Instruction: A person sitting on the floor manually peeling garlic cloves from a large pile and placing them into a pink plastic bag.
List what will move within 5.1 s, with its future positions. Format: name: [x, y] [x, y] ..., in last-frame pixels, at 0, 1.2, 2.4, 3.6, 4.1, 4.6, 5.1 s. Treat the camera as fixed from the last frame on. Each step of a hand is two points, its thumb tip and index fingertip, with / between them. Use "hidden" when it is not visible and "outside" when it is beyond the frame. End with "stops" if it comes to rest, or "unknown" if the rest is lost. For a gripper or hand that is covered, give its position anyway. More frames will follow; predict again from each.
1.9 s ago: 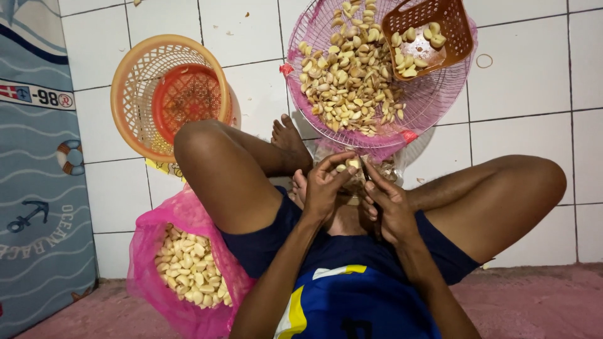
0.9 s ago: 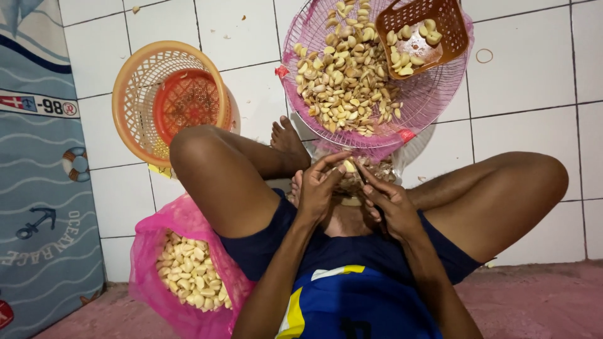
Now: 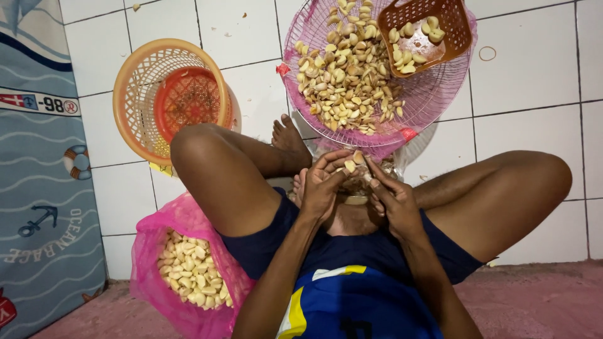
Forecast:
small paring knife: [369, 172] [373, 146] [373, 158] [359, 173] [364, 171] [376, 172] [370, 179]
garlic clove: [350, 166] [346, 131] [350, 145] hidden hidden hidden hidden
garlic clove: hidden hidden hidden hidden [352, 120] [358, 150] [356, 169]
left hand: [350, 171]/[346, 151] [347, 136]/[343, 122] [346, 150]/[347, 137] [370, 135]/[361, 129] [375, 128]/[373, 126] [354, 142]/[356, 138] [351, 162]/[355, 160]
right hand: [372, 183]/[370, 159] [370, 155]/[375, 126] [374, 170]/[372, 147] [364, 189]/[359, 171] [367, 186]/[364, 166] [379, 189]/[373, 167] [373, 193]/[364, 166]

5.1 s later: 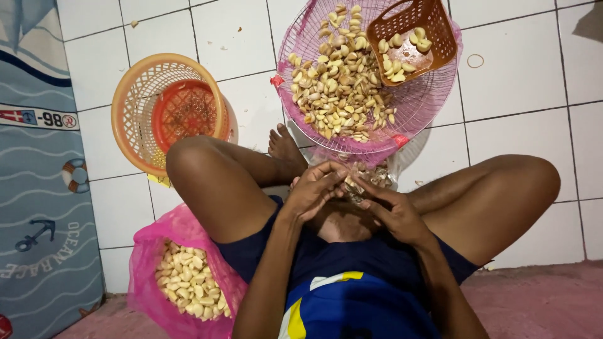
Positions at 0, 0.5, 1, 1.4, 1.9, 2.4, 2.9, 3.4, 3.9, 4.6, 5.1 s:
small paring knife: [362, 189] [360, 188] [360, 187] [358, 187] [367, 185] [366, 188] [373, 177] [358, 188] stops
garlic clove: hidden [327, 180] [325, 180] [326, 181] [333, 182] [340, 184] [337, 182] [331, 179] stops
left hand: [343, 173]/[347, 171] [346, 185]/[349, 172] [342, 181]/[345, 172] [344, 181]/[347, 173] [343, 182]/[350, 171] [359, 191]/[360, 173] [353, 190]/[353, 175] [345, 183]/[345, 170] stops
right hand: [365, 203]/[355, 176] [367, 200]/[359, 181] [364, 204]/[358, 178] [364, 195]/[357, 174] [370, 194]/[362, 170] [377, 200]/[364, 183] [374, 190]/[370, 167] [361, 201]/[354, 177] stops

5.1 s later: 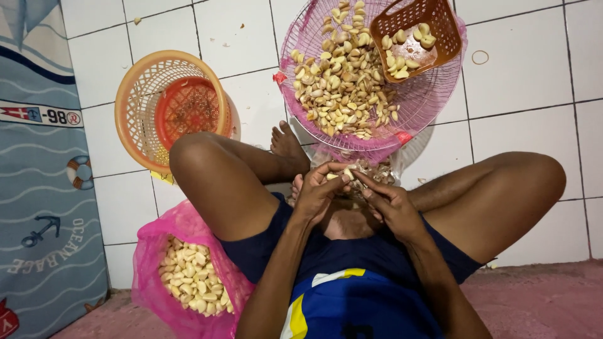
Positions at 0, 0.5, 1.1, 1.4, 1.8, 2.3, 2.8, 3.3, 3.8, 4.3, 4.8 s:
small paring knife: [361, 184] [362, 180] [371, 176] [362, 181] [364, 177] [364, 174] [362, 176] [380, 176] [355, 182] hidden hidden
garlic clove: [349, 174] [351, 171] [351, 173] [350, 172] [352, 171] [353, 170] [351, 170] [329, 165] [324, 163] hidden hidden
left hand: [346, 178]/[347, 167] [343, 173]/[345, 159] [349, 176]/[349, 163] [351, 179]/[348, 163] [352, 179]/[348, 164] [348, 171]/[348, 155] [351, 177]/[348, 164] [328, 168]/[332, 152] [323, 160]/[326, 152] [391, 67]/[390, 57] [335, 157]/[340, 152]
right hand: [366, 195]/[358, 173] [367, 192]/[361, 170] [372, 188]/[365, 164] [367, 195]/[364, 163] [370, 189]/[365, 167] [367, 187]/[364, 165] [366, 191]/[363, 169] [385, 188]/[379, 169] [362, 190]/[349, 178] [366, 198]/[362, 194] [366, 194]/[358, 186]

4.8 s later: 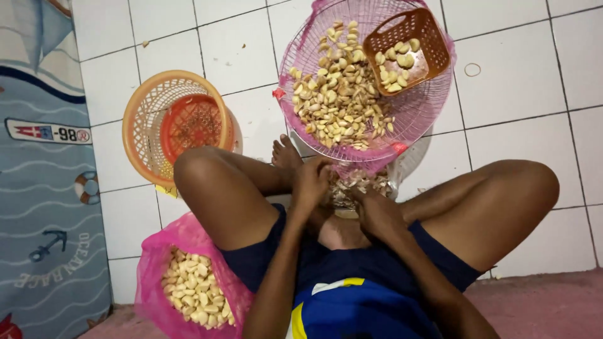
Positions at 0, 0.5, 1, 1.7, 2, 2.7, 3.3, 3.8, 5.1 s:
garlic clove: hidden hidden hidden hidden hidden hidden hidden [313, 96] [329, 187]
clear plastic bag of garlic peels: [355, 186] [353, 191] [350, 191] [353, 188] [351, 191] [342, 189] [338, 183] stops
left hand: [329, 169]/[334, 165] [339, 168]/[338, 165] [334, 194]/[331, 190] [344, 188]/[347, 174] [335, 187]/[343, 179] [337, 178]/[331, 176] [306, 102]/[302, 93] [319, 108]/[317, 90] [330, 192]/[329, 180]
right hand: [360, 204]/[352, 197] [370, 205]/[361, 191] [364, 208]/[351, 195] [352, 187]/[355, 190] [352, 196]/[354, 193] [363, 197]/[355, 191] [360, 195]/[350, 188] [357, 193]/[346, 187] [345, 200]/[337, 182]

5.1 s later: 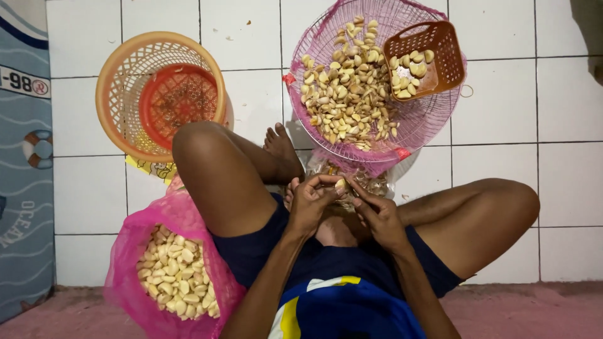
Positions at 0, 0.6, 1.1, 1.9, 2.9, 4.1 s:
small paring knife: [353, 191] [362, 190] [372, 189] [362, 195] [367, 196] [363, 188]
garlic clove: [341, 186] [349, 185] [349, 185] [350, 186] [346, 185] [415, 95]
left hand: [342, 191]/[340, 178] [344, 190]/[347, 172] [346, 188]/[346, 172] [346, 189]/[352, 175] [340, 182]/[346, 183] [411, 74]/[416, 70]
right hand: [356, 201]/[350, 181] [363, 199]/[361, 178] [373, 197]/[374, 175] [367, 206]/[362, 188] [374, 205]/[369, 188] [366, 199]/[364, 186]

